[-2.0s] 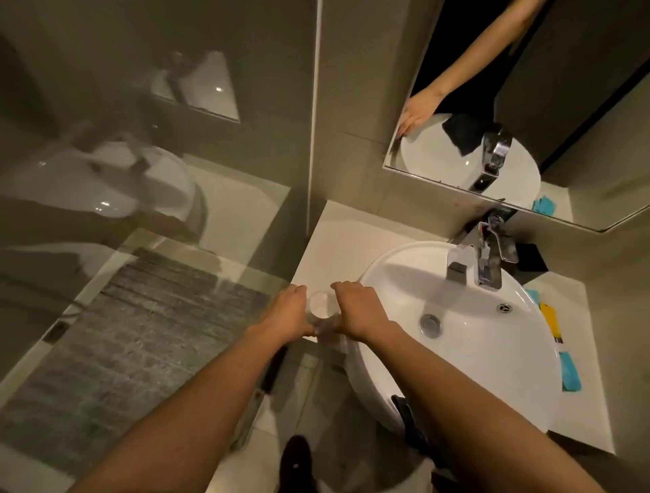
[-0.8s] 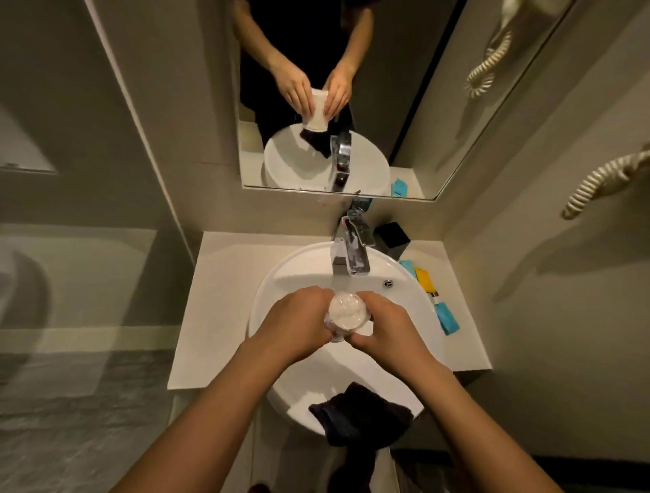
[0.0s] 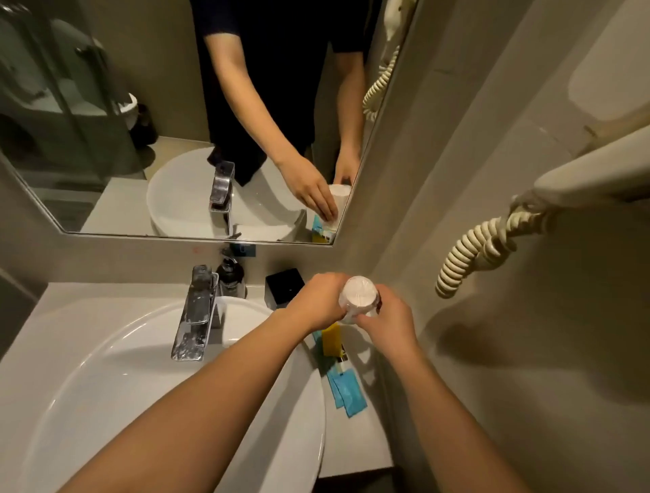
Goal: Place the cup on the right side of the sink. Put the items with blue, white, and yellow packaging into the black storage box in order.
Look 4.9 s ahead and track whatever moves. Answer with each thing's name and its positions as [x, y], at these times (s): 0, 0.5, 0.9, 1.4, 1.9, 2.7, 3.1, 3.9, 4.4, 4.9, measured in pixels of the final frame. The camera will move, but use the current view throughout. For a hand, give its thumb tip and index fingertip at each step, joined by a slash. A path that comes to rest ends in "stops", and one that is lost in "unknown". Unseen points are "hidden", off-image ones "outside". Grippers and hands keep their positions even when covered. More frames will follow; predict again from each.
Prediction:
long blue packet: [327, 366] [327, 366] [327, 366] [327, 366] [327, 366] [327, 366] [327, 366] [318, 345] [299, 243] [263, 271]
left hand: [355, 311]/[355, 290] [351, 295]/[348, 286] [348, 299]/[345, 289] [343, 297]/[335, 277] [273, 334]/[256, 322] [275, 327]/[243, 305] stops
right hand: [348, 315]/[363, 289] [351, 297]/[358, 288] [347, 296]/[357, 291] [353, 309]/[360, 303] [338, 350]/[349, 347] [331, 377]/[346, 372] [339, 371]/[346, 362] [338, 364]/[339, 367] [300, 275]/[304, 273] [285, 284]/[283, 277]

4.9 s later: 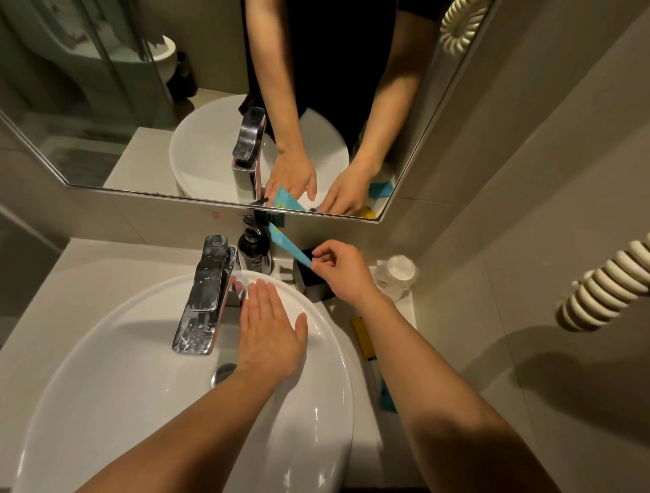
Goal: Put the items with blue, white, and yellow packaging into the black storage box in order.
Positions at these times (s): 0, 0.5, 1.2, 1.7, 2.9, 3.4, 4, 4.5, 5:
long blue packet: [290, 246] [284, 246] [308, 246] stops
long white packet with black logo: hidden hidden hidden [376, 360] [377, 350] [375, 260] [328, 243] stops
right hand: [315, 263]/[314, 255] [298, 261]/[298, 258] [316, 254]/[316, 252] [378, 331]/[379, 326] [388, 359]/[385, 363] [370, 275]/[372, 277] [331, 257]/[332, 256] [334, 257]/[337, 249] [349, 337]/[366, 338]

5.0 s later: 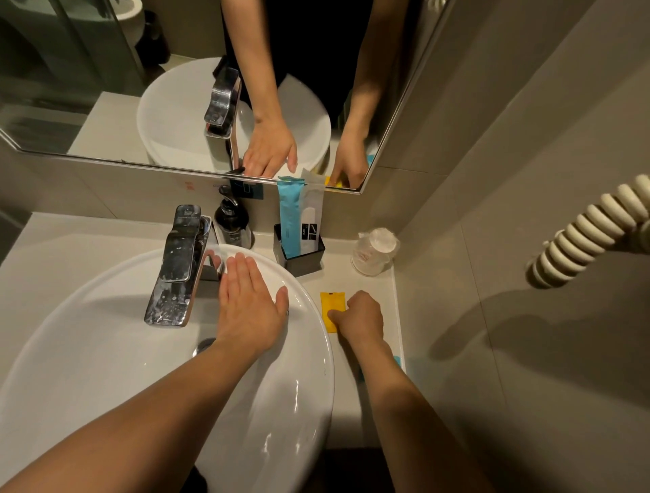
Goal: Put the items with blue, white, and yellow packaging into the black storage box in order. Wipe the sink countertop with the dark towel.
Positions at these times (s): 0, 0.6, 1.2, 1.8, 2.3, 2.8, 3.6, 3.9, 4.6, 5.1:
small yellow packet: [332, 310] [317, 231] [297, 251] [297, 253] [297, 253] [297, 253] hidden hidden hidden hidden
small blue packet: [381, 368] [381, 368] [381, 368] [374, 369] [365, 361] [323, 233] [298, 246] stops
dark towel: [196, 482] [196, 482] [196, 482] [196, 482] [196, 482] [196, 482] [196, 482] [196, 482] [196, 482] outside
left hand: [281, 284]/[244, 255] [282, 285]/[245, 255] [280, 284]/[243, 254] [280, 287]/[244, 257] [280, 287]/[244, 257] [280, 287]/[245, 258] [280, 286]/[243, 257] [280, 286]/[244, 257] [177, 417]/[180, 384] outside/[122, 492]
right hand: [331, 309]/[347, 310] [328, 236]/[328, 233] [314, 241]/[312, 233] [369, 362]/[371, 340] [363, 357]/[370, 347] [335, 232]/[332, 227] [313, 242]/[313, 233] [298, 264]/[307, 249] [217, 414]/[248, 363] outside

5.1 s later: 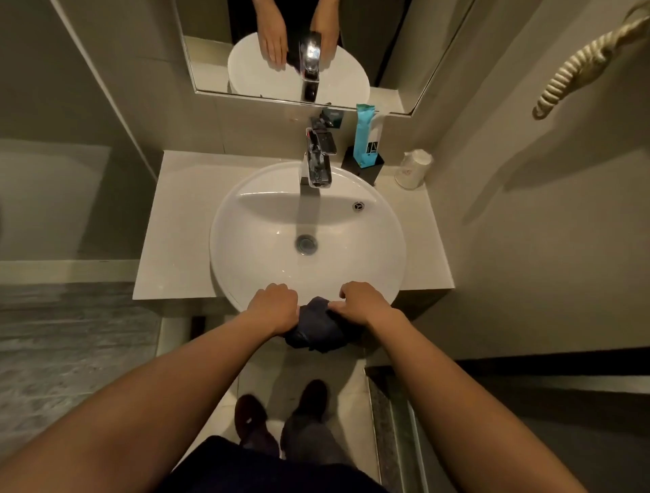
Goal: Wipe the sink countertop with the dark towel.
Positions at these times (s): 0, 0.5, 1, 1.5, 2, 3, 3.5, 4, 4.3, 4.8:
dark towel: [321, 325] [317, 326] [315, 312] [258, 289] [187, 228] [198, 177] [198, 177] [199, 177] [198, 178] [188, 203]
left hand: [294, 301]/[286, 305] [292, 311]/[284, 310] [290, 300]/[287, 303] [237, 300]/[234, 284] [138, 221]/[136, 207] [162, 149]/[146, 145] [202, 166]/[182, 155] [214, 166]/[174, 155] [203, 172]/[170, 161] [192, 202]/[160, 191]
right hand: [330, 303]/[343, 303] [321, 306]/[329, 306] [326, 288]/[324, 282] [285, 270]/[273, 263] [219, 194]/[209, 193] [220, 150]/[224, 152] [242, 154]/[249, 146] [259, 176]/[286, 165] [260, 179]/[287, 166] [260, 182]/[288, 169]

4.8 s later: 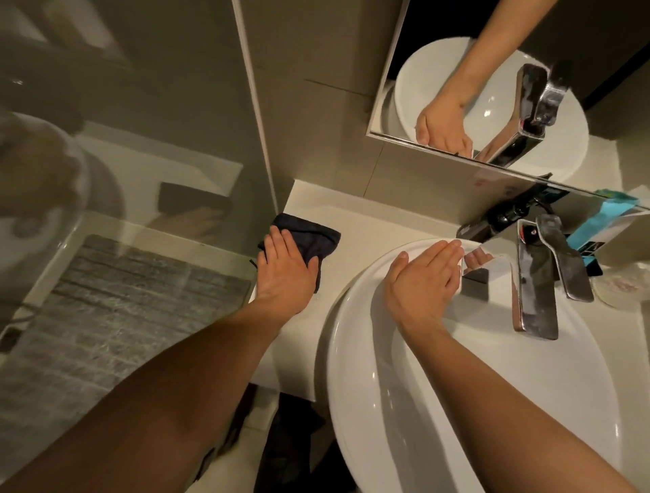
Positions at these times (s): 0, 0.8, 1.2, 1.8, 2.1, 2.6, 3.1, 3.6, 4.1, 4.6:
dark towel: [303, 244] [263, 342] [221, 386] [334, 177] [345, 211] [344, 237] [313, 298] [296, 379] [285, 367] [391, 198]
left hand: [312, 257]/[280, 232] [267, 362]/[231, 336] [212, 375]/[227, 384] [338, 184]/[323, 194] [341, 218]/[351, 203] [342, 242]/[349, 223] [315, 311]/[320, 282] [296, 398]/[302, 359] [264, 343]/[294, 363] [394, 193]/[389, 217]

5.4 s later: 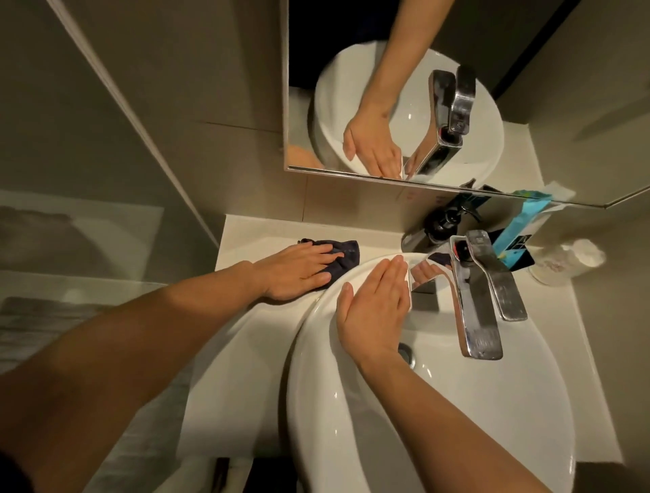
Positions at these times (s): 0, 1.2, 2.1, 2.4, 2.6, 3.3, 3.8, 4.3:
dark towel: [332, 259] [264, 393] outside outside outside outside outside outside
left hand: [329, 272]/[339, 253] [279, 418]/[281, 391] outside/[282, 492] outside/[372, 490] outside outside outside outside
right hand: [352, 286]/[393, 263] [353, 286]/[393, 265] outside outside outside outside outside outside

